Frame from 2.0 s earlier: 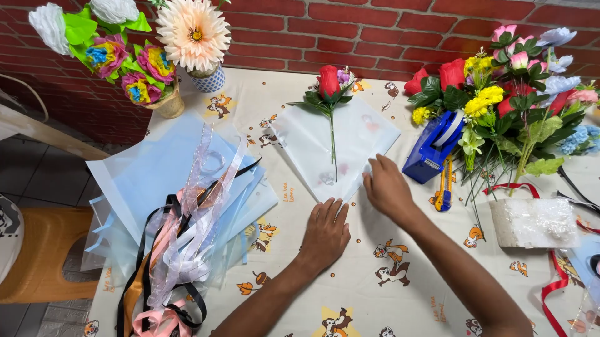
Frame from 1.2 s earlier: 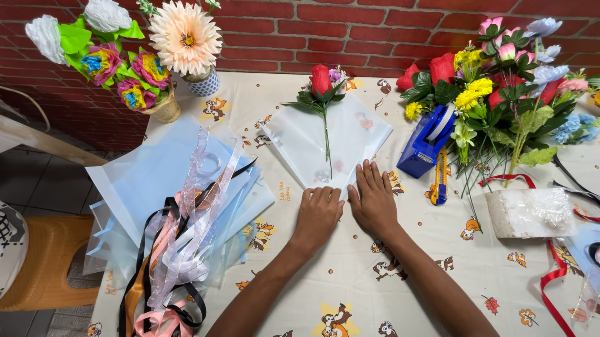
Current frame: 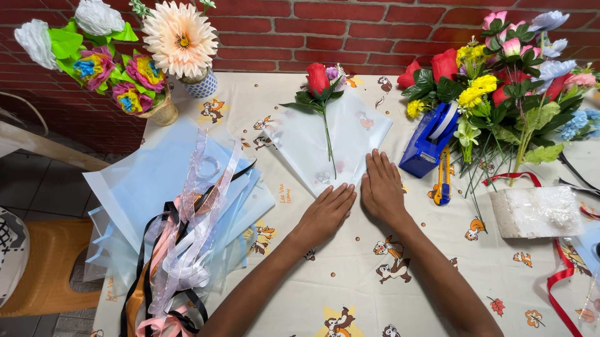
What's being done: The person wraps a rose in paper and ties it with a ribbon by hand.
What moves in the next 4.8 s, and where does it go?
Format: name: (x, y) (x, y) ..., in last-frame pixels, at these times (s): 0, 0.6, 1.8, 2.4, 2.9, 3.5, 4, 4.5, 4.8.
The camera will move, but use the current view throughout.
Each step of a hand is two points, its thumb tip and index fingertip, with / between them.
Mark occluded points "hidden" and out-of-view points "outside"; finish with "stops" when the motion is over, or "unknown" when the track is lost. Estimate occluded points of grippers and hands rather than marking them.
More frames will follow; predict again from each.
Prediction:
left hand: (349, 210)/(357, 194) (349, 224)/(351, 200) (348, 204)/(344, 200) (350, 216)/(357, 180) stops
right hand: (365, 175)/(366, 156) (362, 138)/(376, 126) (361, 137)/(379, 124) (364, 135)/(380, 123) (370, 160)/(369, 154) (441, 154)/(433, 153) (431, 154)/(432, 152) (437, 156)/(437, 159) (431, 162)/(434, 162)

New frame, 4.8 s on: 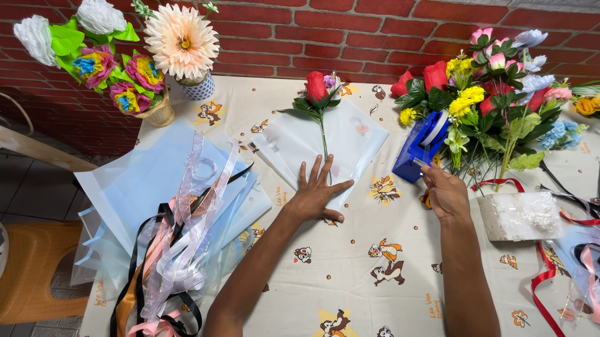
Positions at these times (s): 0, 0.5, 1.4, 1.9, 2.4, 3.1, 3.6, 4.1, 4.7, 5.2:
right hand: (424, 167)/(426, 167) (420, 171)/(422, 173) (421, 172)/(423, 176) (421, 172)/(422, 177) (420, 172)/(422, 177) (420, 173)/(421, 176) (420, 174)/(422, 178) (416, 178)/(417, 178) (399, 183)/(402, 179) (343, 197)/(344, 191)

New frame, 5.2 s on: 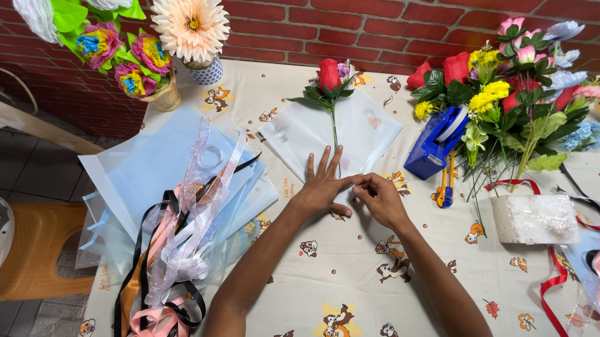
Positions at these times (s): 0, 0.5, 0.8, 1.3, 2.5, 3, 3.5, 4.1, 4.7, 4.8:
right hand: (351, 191)/(353, 185) (352, 193)/(352, 186) (349, 195)/(348, 193) (349, 196)/(347, 190) (362, 186)/(360, 183) (351, 191)/(351, 188) (349, 194)/(349, 196) (349, 194)/(349, 194) (358, 186)/(356, 189) (366, 181)/(359, 184)

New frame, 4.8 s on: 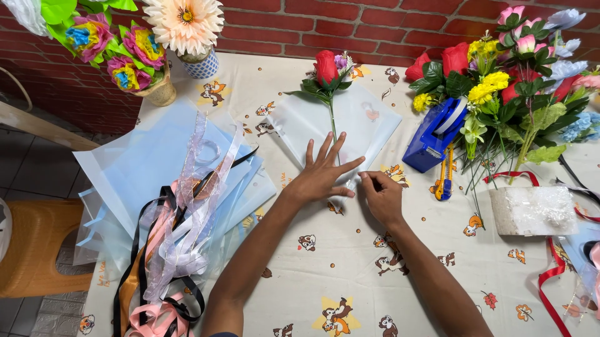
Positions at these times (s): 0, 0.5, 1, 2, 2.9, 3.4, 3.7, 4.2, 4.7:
left hand: (356, 198)/(364, 160) (292, 169)/(286, 164) (310, 174)/(302, 162) (293, 149)/(286, 136) (289, 145)/(282, 125) (289, 143)/(281, 124) (292, 138)/(280, 122) (291, 131)/(275, 115) (286, 132)/(274, 112)
right hand: (364, 171)/(357, 174) (321, 216)/(337, 207) (329, 207)/(338, 205) (317, 222)/(318, 212) (318, 222)/(316, 206) (322, 231)/(319, 206) stops

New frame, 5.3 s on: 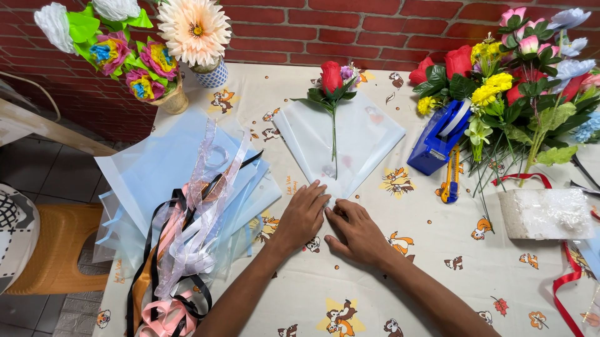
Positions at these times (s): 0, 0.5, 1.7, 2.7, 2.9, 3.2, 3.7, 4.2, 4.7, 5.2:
left hand: (323, 209)/(331, 195) (318, 215)/(326, 203) (320, 232)/(331, 214) (320, 232)/(333, 214) (319, 233)/(332, 215) stops
right hand: (327, 238)/(327, 213) (326, 237)/(325, 213) (343, 215)/(345, 217) (446, 150)/(444, 155) (437, 159)/(435, 163) (436, 163)/(435, 165) (395, 190)/(392, 189) (328, 198)/(317, 177) (327, 198)/(317, 184) (326, 197)/(319, 183)

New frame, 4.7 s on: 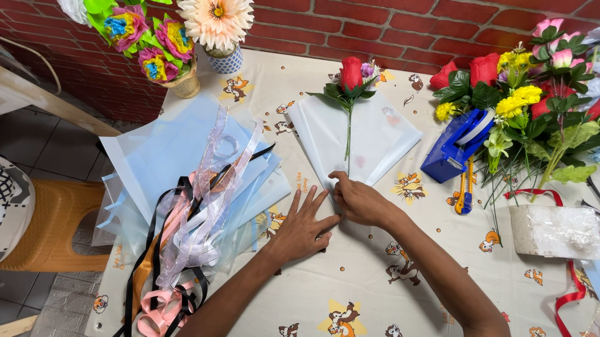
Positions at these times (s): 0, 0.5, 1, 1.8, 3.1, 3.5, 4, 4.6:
left hand: (330, 236)/(339, 219) (330, 235)/(341, 218) (331, 235)/(338, 220) (329, 235)/(341, 217) (335, 213)/(333, 188) (333, 163)/(318, 146) (302, 118)/(296, 101) (299, 117)/(291, 101)
right hand: (340, 198)/(331, 183) (339, 197)/(333, 182) (337, 197)/(330, 185) (336, 192)/(352, 171) (339, 225)/(340, 218) (342, 226)/(345, 221) (342, 226)/(347, 223) (368, 214)/(369, 216)

